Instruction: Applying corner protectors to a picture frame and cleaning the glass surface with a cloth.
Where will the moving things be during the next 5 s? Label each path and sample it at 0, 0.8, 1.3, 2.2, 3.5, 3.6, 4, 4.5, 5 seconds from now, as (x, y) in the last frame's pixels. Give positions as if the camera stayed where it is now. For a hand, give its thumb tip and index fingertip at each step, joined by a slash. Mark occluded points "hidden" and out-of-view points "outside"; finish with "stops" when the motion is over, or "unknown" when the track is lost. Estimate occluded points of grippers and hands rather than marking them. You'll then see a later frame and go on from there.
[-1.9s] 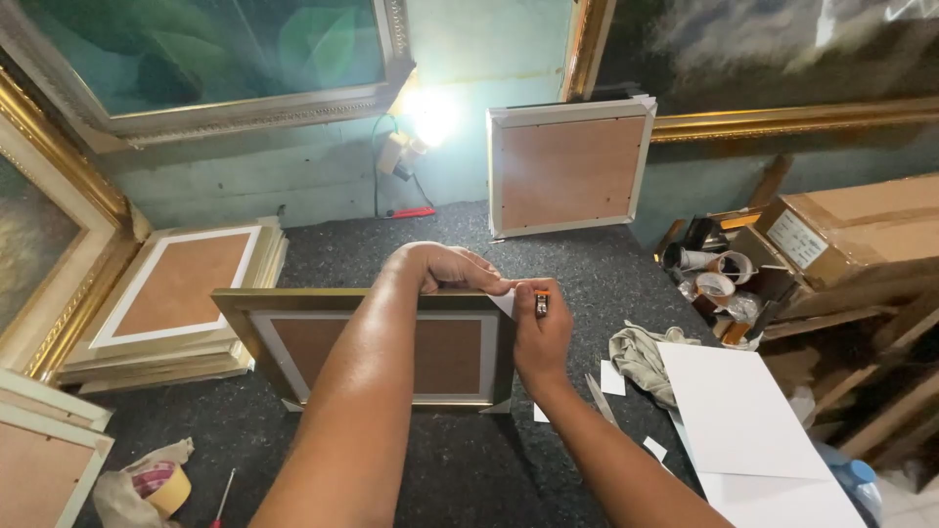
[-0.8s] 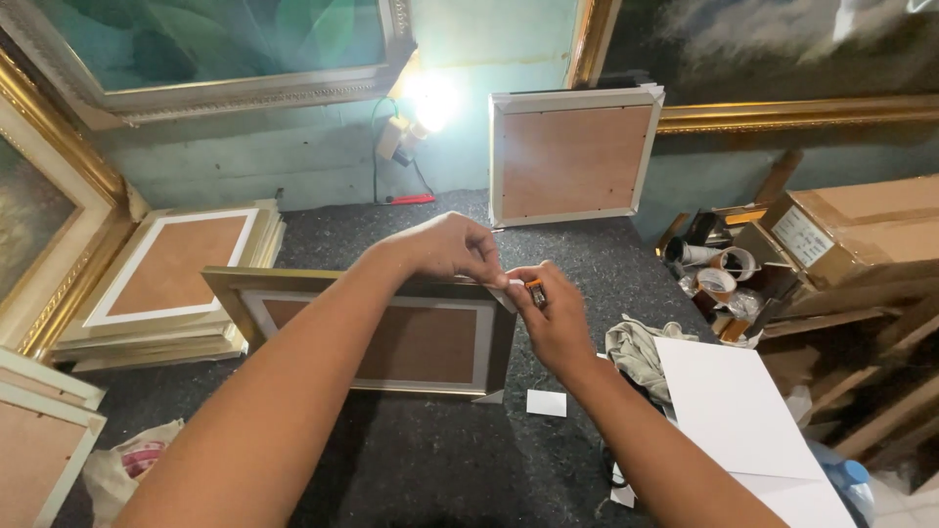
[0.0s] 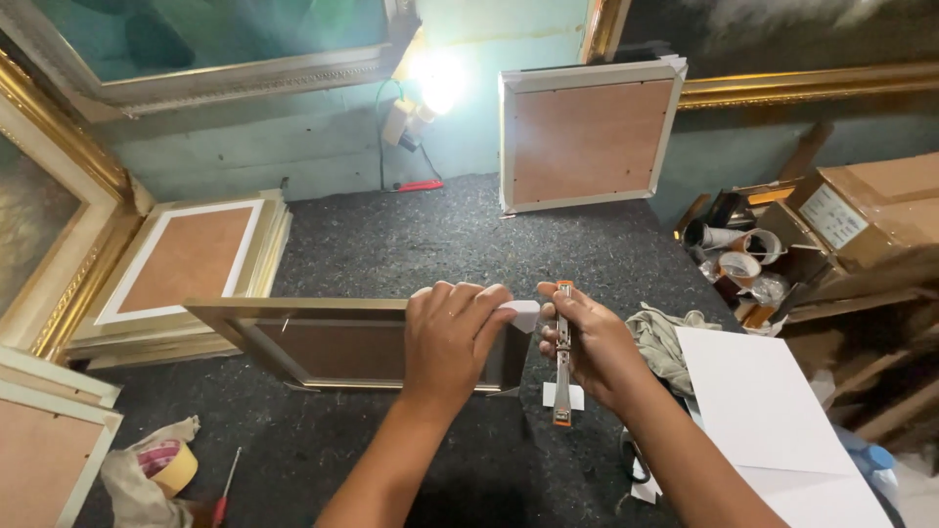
gold picture frame with white mat: (367, 345) (351, 378) (359, 397) (356, 412) (373, 326) (371, 326) (370, 332) (353, 344) (380, 336)
orange and metal stapler: (563, 355) (560, 334) (536, 383) (573, 384) (557, 279) (558, 284) (578, 406) (548, 305) (558, 277)
white paper corner protector: (522, 314) (525, 383) (532, 409) (531, 422) (513, 276) (514, 283) (519, 305) (510, 335) (523, 301)
left hand: (514, 312)/(509, 294) (521, 394)/(511, 375) (531, 423)/(515, 399) (527, 434)/(509, 417) (520, 295)/(510, 264) (518, 310)/(510, 268) (528, 327)/(514, 286) (464, 346)/(459, 311) (354, 342)/(301, 312)
right hand: (555, 294)/(540, 288) (558, 342)/(558, 358) (537, 433)/(509, 370) (528, 424)/(514, 400) (532, 258)/(527, 270) (533, 267)/(528, 277) (567, 336)/(556, 337) (510, 299)/(503, 295) (534, 266)/(522, 291)

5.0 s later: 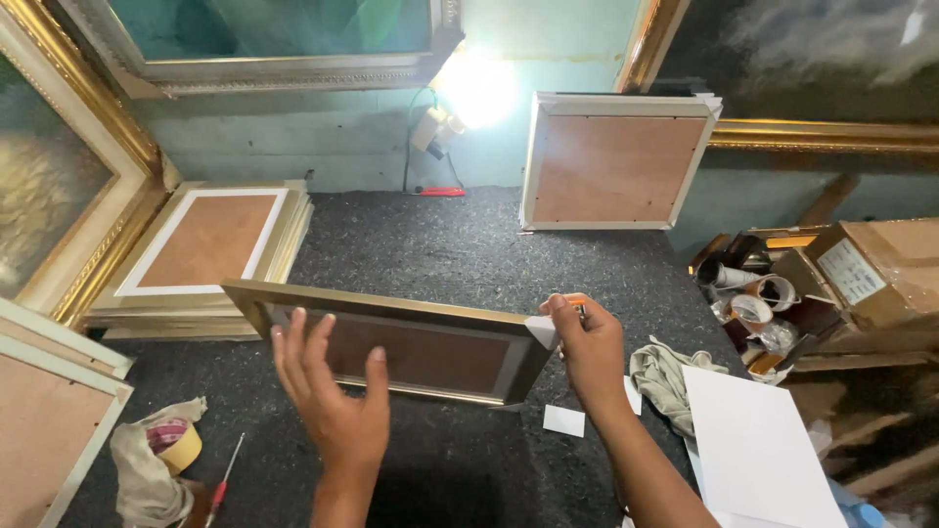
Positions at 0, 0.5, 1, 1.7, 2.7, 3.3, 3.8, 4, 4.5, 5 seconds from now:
gold picture frame with white mat: (399, 348) (462, 314) (566, 310) (410, 283) (408, 299) (409, 304) (398, 305) stops
orange and metal stapler: (578, 311) (633, 375) (700, 430) (636, 435) (629, 453) (610, 336) (558, 296) (553, 296) (575, 258) (553, 288)
white paper corner protector: (541, 330) (637, 332) (721, 384) (528, 364) (509, 375) (511, 383) (502, 376) stops
white paper corner protector: (563, 421) (563, 421) (563, 421) (563, 421) (570, 420) (568, 313) (512, 236) (513, 230) stops
left hand: (375, 352)/(329, 319) (337, 278)/(283, 237) (572, 261)/(521, 239) (461, 251)/(406, 227) (440, 269)/(397, 243) (487, 271)/(479, 216) (515, 264)/(489, 234) (524, 246)/(484, 235) (506, 238)/(489, 228) (505, 235)/(484, 229)
right hand: (556, 298)/(541, 319) (655, 303)/(632, 316) (726, 359)/(717, 382) (629, 378)/(624, 386) (577, 435)/(582, 407) (580, 328)/(583, 306) (533, 252)/(535, 248) (532, 249)/(534, 244) (541, 229)/(547, 220) (584, 219)/(574, 237)

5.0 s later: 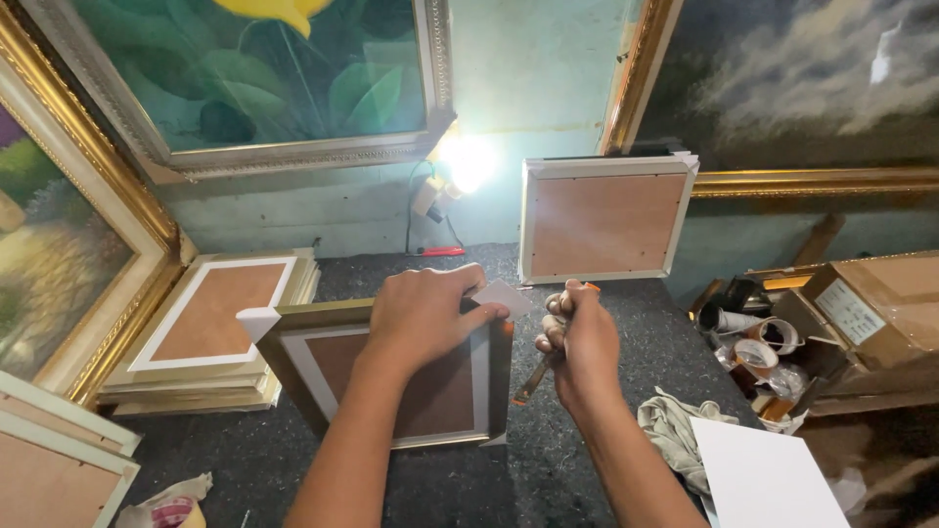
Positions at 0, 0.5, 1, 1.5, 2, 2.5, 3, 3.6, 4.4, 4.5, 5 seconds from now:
gold picture frame with white mat: (393, 374) (392, 373) (392, 372) (389, 369) (386, 371) (393, 372) (389, 400) (372, 468) outside outside outside
orange and metal stapler: (546, 352) (540, 365) (557, 343) (514, 356) (533, 325) (552, 363) (583, 405) (575, 426) outside outside outside
white paper corner protector: (502, 299) (500, 298) (502, 295) (496, 289) (494, 290) (503, 300) (515, 353) (537, 464) outside outside outside
left hand: (496, 306)/(478, 300) (499, 305)/(474, 299) (495, 300)/(474, 297) (500, 297)/(463, 296) (490, 295)/(476, 293) (498, 300)/(498, 292) (507, 349)/(502, 339) (525, 449)/(522, 421) outside outside outside
right hand: (570, 286)/(562, 303) (508, 316)/(529, 297) (524, 310)/(542, 295) (496, 347)/(523, 296) (504, 313)/(517, 281) (526, 324)/(533, 308) (571, 319)/(565, 352) (553, 463)/(550, 396) outside outside outside

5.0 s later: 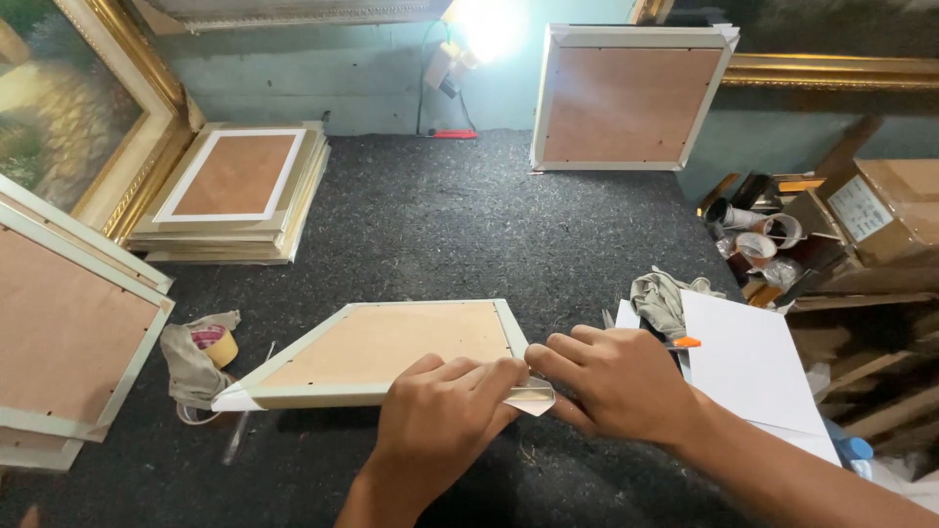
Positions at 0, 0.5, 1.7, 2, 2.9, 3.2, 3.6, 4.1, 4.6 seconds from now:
gold picture frame with white mat: (393, 352) (392, 347) (392, 203) (397, 182) (411, 195) (418, 192) (416, 200) (405, 194) (384, 215)
orange and metal stapler: (616, 352) (560, 359) (577, 186) (563, 159) (559, 135) (556, 143) (541, 160) (557, 188) (565, 253)
white paper corner protector: (531, 397) (527, 394) (508, 179) (511, 156) (514, 151) (517, 148) (522, 153) (520, 162) (511, 212)
left hand: (521, 392)/(512, 384) (510, 394)/(513, 376) (493, 181)/(486, 171) (502, 147)/(494, 141) (512, 150)/(508, 145) (515, 149)/(512, 143) (510, 148)/(505, 141) (501, 158)/(507, 149) (502, 214)/(504, 196)
right hand: (533, 393)/(532, 361) (530, 392)/(527, 348) (544, 170)/(532, 167) (527, 147)/(519, 160) (525, 126)/(533, 149) (531, 124)/(539, 107) (513, 151)/(516, 129) (508, 178)/(515, 175) (551, 199)/(525, 189)

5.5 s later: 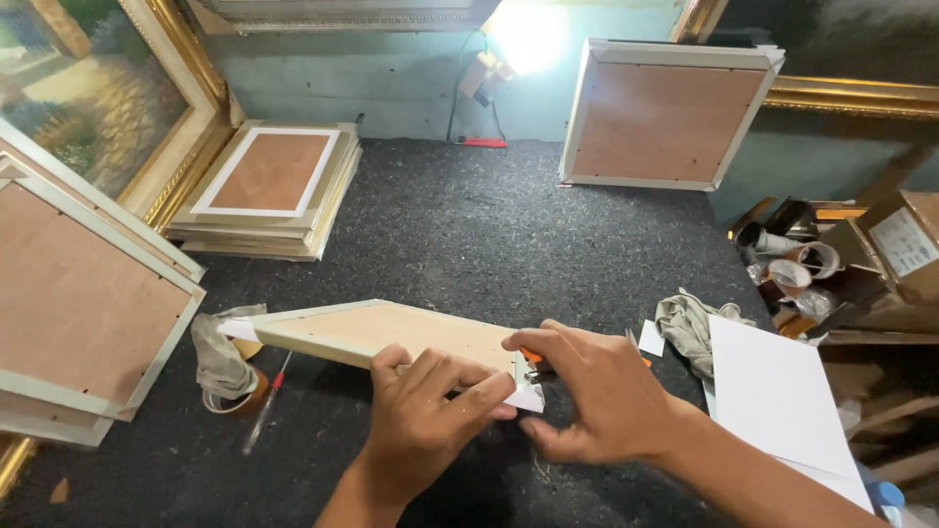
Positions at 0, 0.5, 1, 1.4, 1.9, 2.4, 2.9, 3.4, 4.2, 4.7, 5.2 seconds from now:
gold picture frame with white mat: (396, 337) (393, 350) (391, 352) (393, 352) (390, 322) (449, 237) (521, 300) (470, 321) (475, 319) (459, 316) (465, 314)
orange and metal stapler: (565, 361) (573, 378) (576, 384) (582, 381) (556, 357) (582, 220) (626, 359) (607, 399) (636, 393) stops
white paper corner protector: hidden hidden hidden hidden hidden (480, 373) (463, 415) (410, 415) (412, 415) (406, 408) (403, 406)
white paper corner protector: (524, 396) (522, 416) (521, 423) (518, 425) (516, 365) (560, 179) (655, 293) (600, 326) (601, 333) (593, 329) (585, 325)
grey-green cleaning cloth: (687, 329) (687, 329) (687, 329) (687, 329) (687, 329) (687, 329) (687, 329) (687, 329) (662, 271) (539, 296) (499, 319)
small white paper card: (651, 339) (651, 339) (651, 339) (651, 339) (651, 339) (651, 339) (651, 339) (651, 339) (636, 318) (611, 310) (587, 303)
left hand: (519, 397)/(506, 387) (515, 427)/(505, 404) (514, 432)/(504, 414) (513, 433)/(502, 412) (511, 373)/(494, 354) (384, 315)/(354, 290) (393, 324)/(395, 330) (386, 310)/(414, 311) (381, 307)/(418, 314) (374, 299)/(420, 308) (371, 299)/(418, 309)
right hand: (521, 420)/(511, 345) (522, 425)/(509, 378) (509, 427)/(514, 394) (506, 437)/(517, 396) (513, 380)/(513, 326) (563, 186)/(555, 194) (663, 290)/(660, 308) (599, 338)/(603, 335) (697, 253)/(689, 265) (541, 251)/(544, 256) (459, 311)/(467, 310)

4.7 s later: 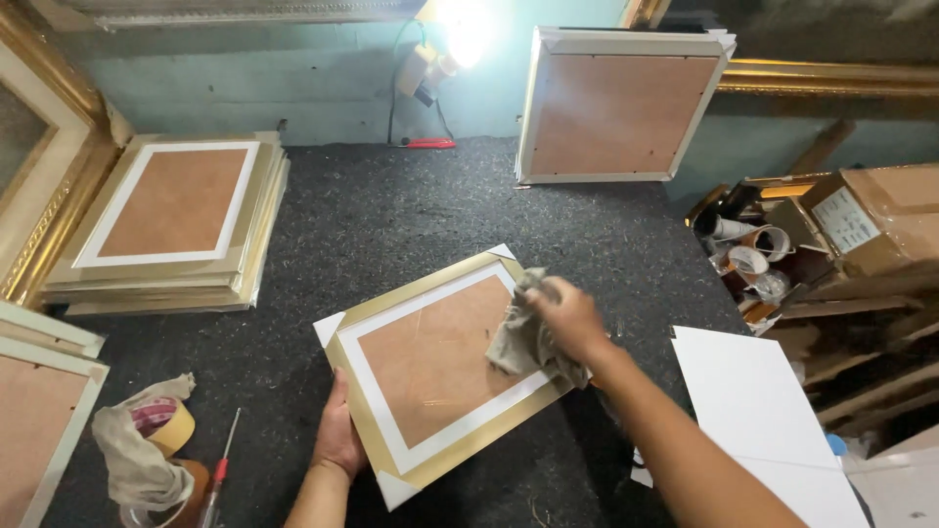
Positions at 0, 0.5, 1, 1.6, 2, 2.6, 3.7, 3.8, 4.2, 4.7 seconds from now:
gold picture frame with white mat: (440, 367) (447, 364) (444, 356) (442, 347) (445, 359) (448, 357) (450, 349) (452, 351) (436, 361) (443, 356)
white paper corner protector: (393, 490) (389, 488) (386, 479) (388, 478) (389, 477) (385, 484) (389, 467) (383, 474) (386, 478) (384, 487)
white paper corner protector: (590, 365) (582, 364) (572, 356) (576, 353) (584, 358) (583, 363) (571, 350) (570, 356) (573, 360) (576, 364)
grey-green cleaning cloth: (528, 334) (488, 371) (490, 352) (490, 352) (490, 352) (360, 388) (381, 272) (315, 311) (499, 260) (364, 411)
small white paper card: (601, 334) (575, 328) (575, 328) (570, 327) (665, 309) (688, 321) stops
left hand: (338, 366)/(393, 361) (333, 364)/(390, 363) (334, 358)/(388, 355) (334, 353)/(391, 354) (339, 354)/(392, 354) (319, 361)/(379, 353) (322, 351)/(385, 345) (318, 353)/(380, 340) (316, 360)/(382, 355) (312, 365)/(382, 354)
right hand: (528, 289)/(528, 289) (443, 374)/(449, 363) (383, 300)/(396, 306) (548, 296)/(566, 283) (668, 313)/(658, 296) (365, 426)/(353, 391) (430, 288)/(407, 254) (308, 347)/(312, 313) (488, 281)/(492, 272) (376, 453)/(374, 419)

